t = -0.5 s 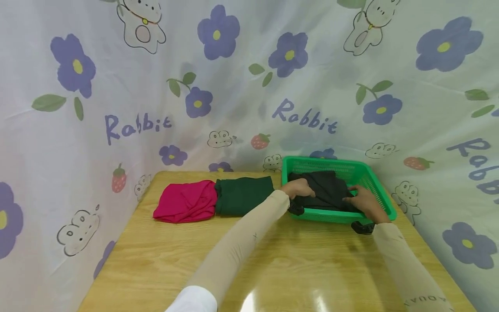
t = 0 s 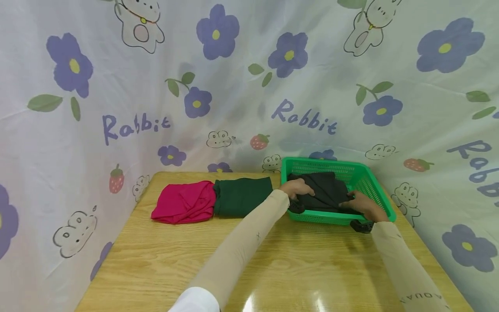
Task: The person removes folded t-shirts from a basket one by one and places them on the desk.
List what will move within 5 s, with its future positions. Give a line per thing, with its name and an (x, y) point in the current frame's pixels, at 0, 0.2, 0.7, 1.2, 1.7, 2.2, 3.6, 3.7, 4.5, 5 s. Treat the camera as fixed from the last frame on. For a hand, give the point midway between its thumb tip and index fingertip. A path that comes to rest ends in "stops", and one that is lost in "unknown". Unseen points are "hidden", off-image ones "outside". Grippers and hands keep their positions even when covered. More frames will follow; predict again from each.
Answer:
folded dark gray t-shirt: (323, 192) (324, 192) (324, 191) (325, 192) (326, 193) (326, 193) (326, 186) (325, 186) (318, 184) (312, 182)
left hand: (303, 187) (304, 188) (305, 192) (301, 185) (305, 190) (306, 191) (303, 181) (303, 181) (296, 179) (288, 177)
right hand: (339, 199) (340, 198) (341, 195) (341, 189) (336, 191) (336, 195) (337, 185) (337, 186) (333, 184) (327, 181)

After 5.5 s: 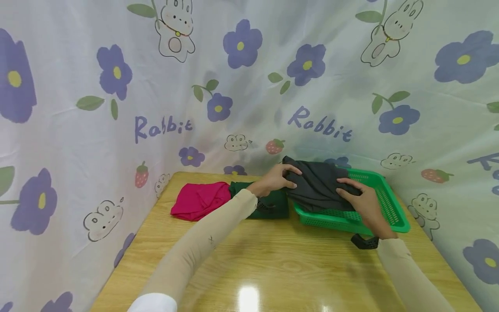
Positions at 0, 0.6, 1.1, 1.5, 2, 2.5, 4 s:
folded dark gray t-shirt: (317, 185) (300, 190) (287, 192) (276, 199) (268, 207) (264, 218) (261, 242)
left hand: (292, 180) (273, 185) (259, 189) (250, 197) (239, 207) (234, 219) (226, 246)
right hand: (331, 186) (313, 190) (298, 193) (289, 200) (278, 210) (274, 221) (275, 245)

